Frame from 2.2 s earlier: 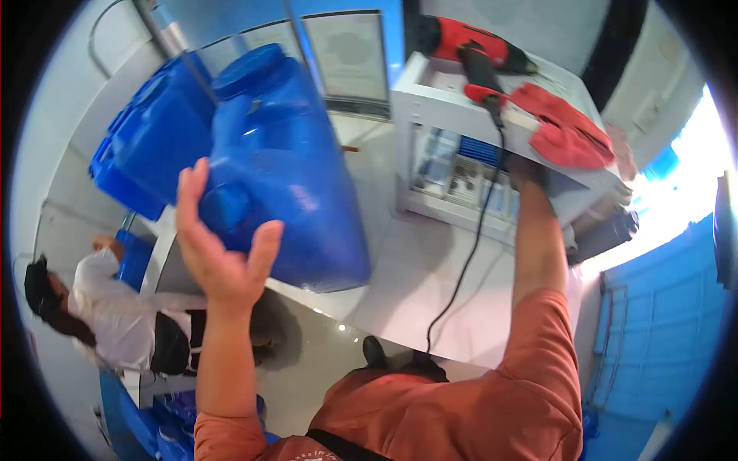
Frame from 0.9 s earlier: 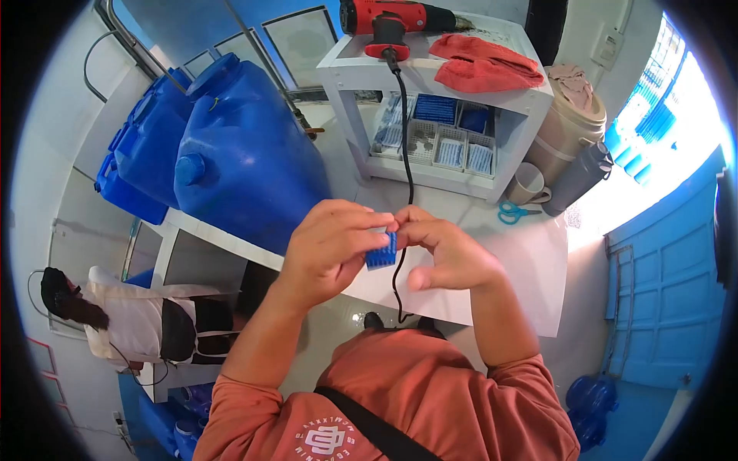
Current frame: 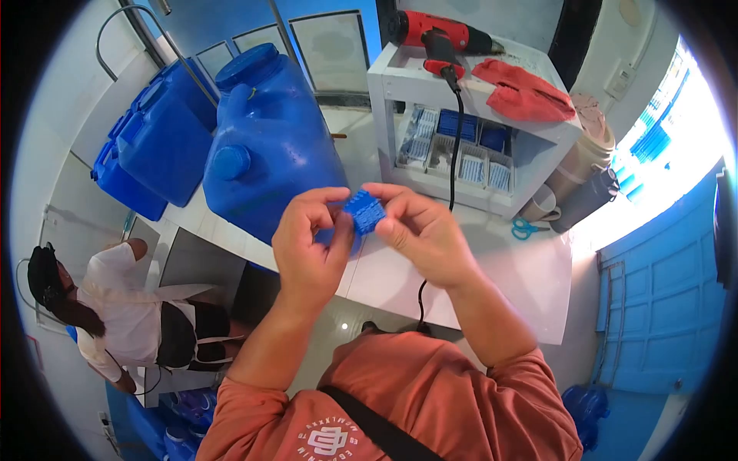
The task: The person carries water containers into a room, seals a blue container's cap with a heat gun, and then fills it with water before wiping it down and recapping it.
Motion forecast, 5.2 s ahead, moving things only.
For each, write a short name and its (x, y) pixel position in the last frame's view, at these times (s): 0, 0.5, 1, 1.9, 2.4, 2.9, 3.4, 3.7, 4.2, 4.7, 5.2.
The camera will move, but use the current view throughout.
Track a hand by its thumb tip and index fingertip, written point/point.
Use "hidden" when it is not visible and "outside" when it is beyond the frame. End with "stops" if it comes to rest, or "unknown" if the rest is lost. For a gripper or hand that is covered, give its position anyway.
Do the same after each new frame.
large blue lid with green lettering: (247, 65) (247, 65) (247, 65) (247, 65) (247, 65) (247, 65) (247, 65) (247, 65) (247, 65) (247, 65) (275, 63)
red and black heat gun: (438, 33) (424, 30) outside (540, 167) (453, 209) (441, 215) (422, 198) (430, 186) (505, 38) (449, 26) (451, 34)
small blue shrink seal: (364, 212) (197, 176) (228, 164) (238, 158) (232, 162) (228, 163) (228, 163) (228, 163) (228, 163) (228, 163) hidden
left hand: (348, 215)/(333, 195) (193, 179)/(188, 170) (239, 177)/(212, 160) (226, 185)/(251, 130) (220, 185)/(245, 116) (212, 192)/(220, 111) (190, 192)/(186, 111) (218, 196)/(206, 102) (224, 182)/(229, 134) (225, 118)/(208, 97) (206, 127)/(221, 97)
right hand: (379, 217)/(382, 217) (418, 26)/(450, 32) (461, 13)/(462, 28) (536, 270)/(515, 203) (451, 292)/(446, 280) (458, 293)/(428, 245) (439, 278)/(401, 237) (449, 268)/(409, 223) (500, 65)/(481, 71) (429, 29)/(452, 18) (511, 70)/(512, 49)

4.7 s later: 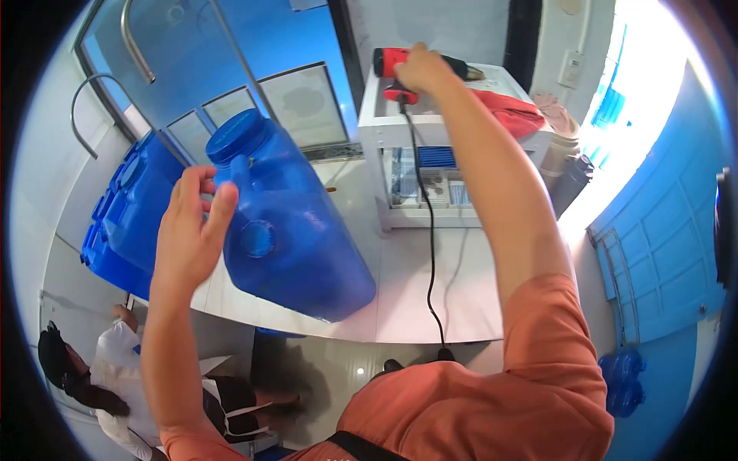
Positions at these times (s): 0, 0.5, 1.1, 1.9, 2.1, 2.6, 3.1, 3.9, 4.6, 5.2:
blue water container: (294, 225) (300, 218) (301, 240) (244, 227) (222, 189) (248, 196) (264, 207) stops
large blue lid with green lettering: (235, 134) (270, 126) (244, 198) (379, 262) (389, 262) (385, 258) (347, 207) (379, 263) (387, 273) (387, 273)
small blue shrink seal: (257, 237) hidden hidden (343, 265) (318, 226) (180, 125) hidden hidden hidden hidden
small white printed shrink seal: hidden hidden hidden hidden hidden hidden hidden hidden (462, 190) (483, 175)
left hand: (245, 192)/(214, 171) (214, 203)/(221, 170) (180, 185)/(197, 191) (356, 264)/(353, 252) (322, 234)/(321, 224) (242, 167)/(228, 152) (173, 199)/(173, 179) (303, 278)/(313, 285) (309, 263)/(301, 261) (229, 229)/(202, 179)
right hand: (402, 72)/(418, 57) (488, 100)/(485, 80) (346, 296)/(346, 235) (370, 257)/(389, 236) (373, 272)/(407, 229) (387, 250)/(384, 245) (340, 208)/(351, 199) (376, 284)/(371, 256) (460, 190)/(462, 182) (486, 179)/(491, 175)

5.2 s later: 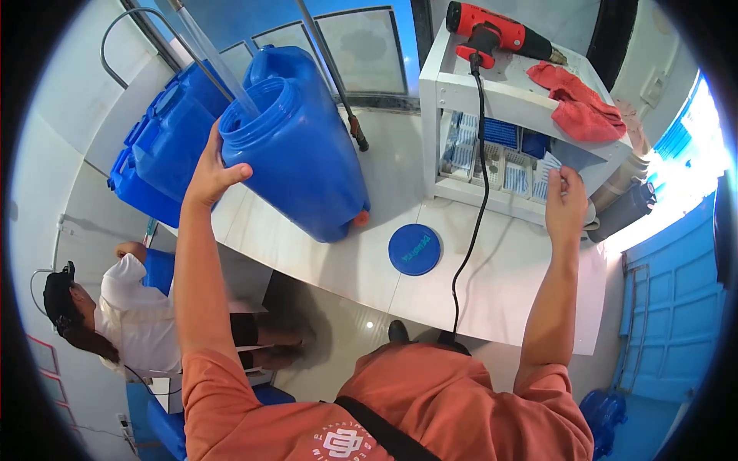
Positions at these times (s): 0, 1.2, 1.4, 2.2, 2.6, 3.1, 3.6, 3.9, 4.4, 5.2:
red and black heat gun: (494, 31) (494, 31) (494, 31) (488, 29) (496, 33) (678, 176) (449, 250) (435, 232) (443, 229) (513, 38)
small white printed shrink seal: (548, 168) (433, 261) (422, 287) (339, 246) (346, 239) (355, 222) stops
left hand: (250, 171)/(233, 112) (420, 264)/(419, 259) (401, 269)/(409, 268) (331, 250)/(329, 250) (344, 242)/(339, 246) (360, 228)/(350, 229) (366, 234)/(346, 223) (364, 239)/(345, 223) (364, 237)/(352, 224) (418, 269)/(395, 227)
right hand: (550, 174)/(555, 171) (441, 261)/(446, 252) (438, 290)/(440, 281) (486, 20)/(501, 25) (473, 11)/(474, 16) (647, 293)/(620, 171) (459, 297)/(463, 271) (440, 271)/(440, 265) (452, 270)/(447, 256) (526, 60)/(531, 57)

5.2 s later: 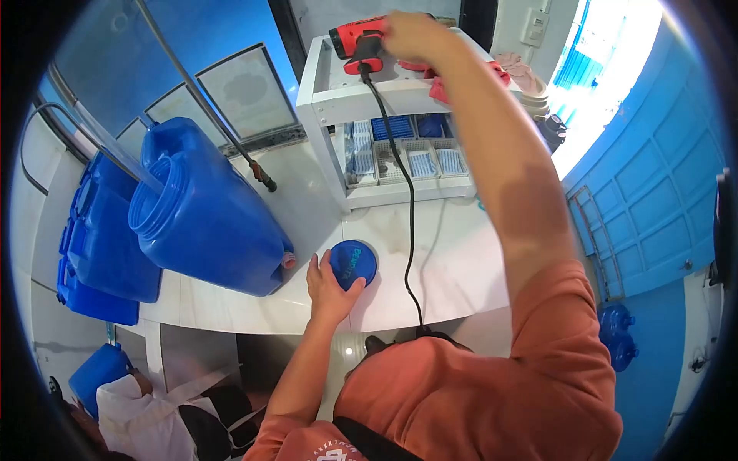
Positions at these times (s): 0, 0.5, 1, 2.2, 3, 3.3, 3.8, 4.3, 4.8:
large blue lid with green lettering: (352, 264) (361, 237) (424, 198) (335, 291) (312, 224) (421, 202) (453, 290) (434, 306) (392, 305)
red and black heat gun: (372, 36) (381, 81) stops
large white printed shrink band: hidden hidden hidden (316, 318) (322, 287) (373, 265) (385, 263) (345, 265) (331, 315)
left hand: (360, 282)/(323, 252) (365, 278)/(328, 244) (369, 273)/(368, 257) (329, 321)/(338, 321) (325, 283)/(336, 282) (374, 265)/(373, 268) (369, 270)/(375, 271) (341, 295)/(327, 256) (306, 308)/(313, 258)
right hand: (393, 51)/(398, 46) (423, 156)/(425, 157) (381, 129)/(381, 128) (374, 128)/(378, 127) (436, 171)/(431, 173) (382, 255)/(385, 257) (383, 264)/(395, 263) (385, 257)/(382, 261) (380, 215)/(351, 229)

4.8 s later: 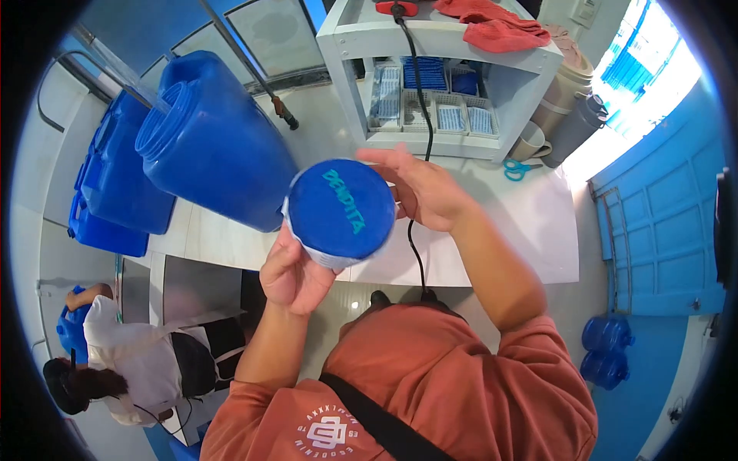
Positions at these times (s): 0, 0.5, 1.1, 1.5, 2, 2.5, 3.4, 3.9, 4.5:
large blue lid with green lettering: (340, 210) (319, 193) (362, 216) (349, 217) (307, 234) (285, 215) (298, 135) (301, 139) (317, 181)
red and black heat gun: (397, 7) (397, 7) (397, 7) (397, 7) outside outside (498, 273) (487, 271) (510, 190)
large white printed shrink band: (323, 254) (316, 236) (333, 219) (344, 217) (267, 235) (249, 240) (300, 171) (306, 179) (270, 202)
left hand: (293, 240)/(313, 190) (277, 229)/(288, 185) (339, 286)/(344, 228) (334, 285)/(348, 261) (295, 301)/(283, 227) (259, 267)/(268, 202) (234, 178)/(279, 121) (235, 183)/(282, 130) (223, 173)/(295, 137)
right hand: (391, 153)/(361, 167) (390, 197)/(369, 170) (391, 194)/(387, 117) (372, 198)/(353, 166) outside outside (493, 324)/(492, 293) (483, 312)/(479, 288) (530, 277)/(502, 226)

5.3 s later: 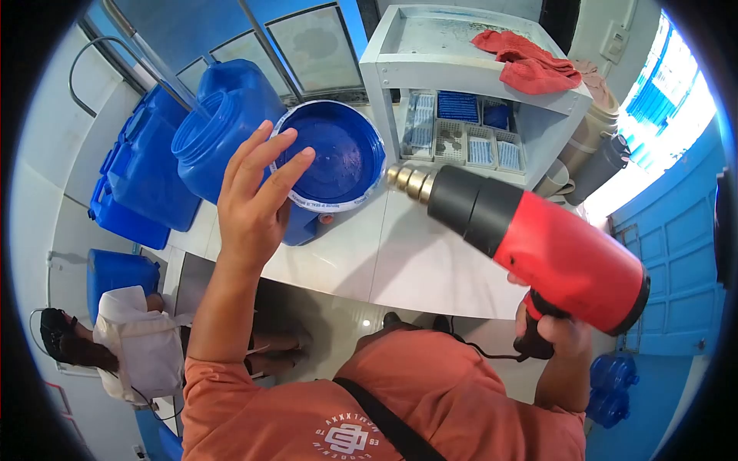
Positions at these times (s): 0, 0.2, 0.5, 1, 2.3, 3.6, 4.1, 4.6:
large blue lid with green lettering: (330, 153) (325, 153) (352, 221) (343, 244) hidden hidden hidden hidden
red and black heat gun: (536, 239) (534, 236) (490, 271) (473, 4) hidden hidden hidden hidden
large white printed shrink band: (332, 206) (327, 203) (350, 253) (362, 250) hidden hidden hidden hidden
left hand: (276, 183)/(309, 152) (278, 181)/(301, 148) (335, 230)/(333, 226) (358, 297)/(351, 261) (457, 391)/(475, 381) outside outside outside
right hand: (541, 333)/(526, 276) (541, 318)/(536, 293) (511, 327)/(511, 294) (464, 39)/(476, 43) (481, 425)/(485, 418) outside unknown

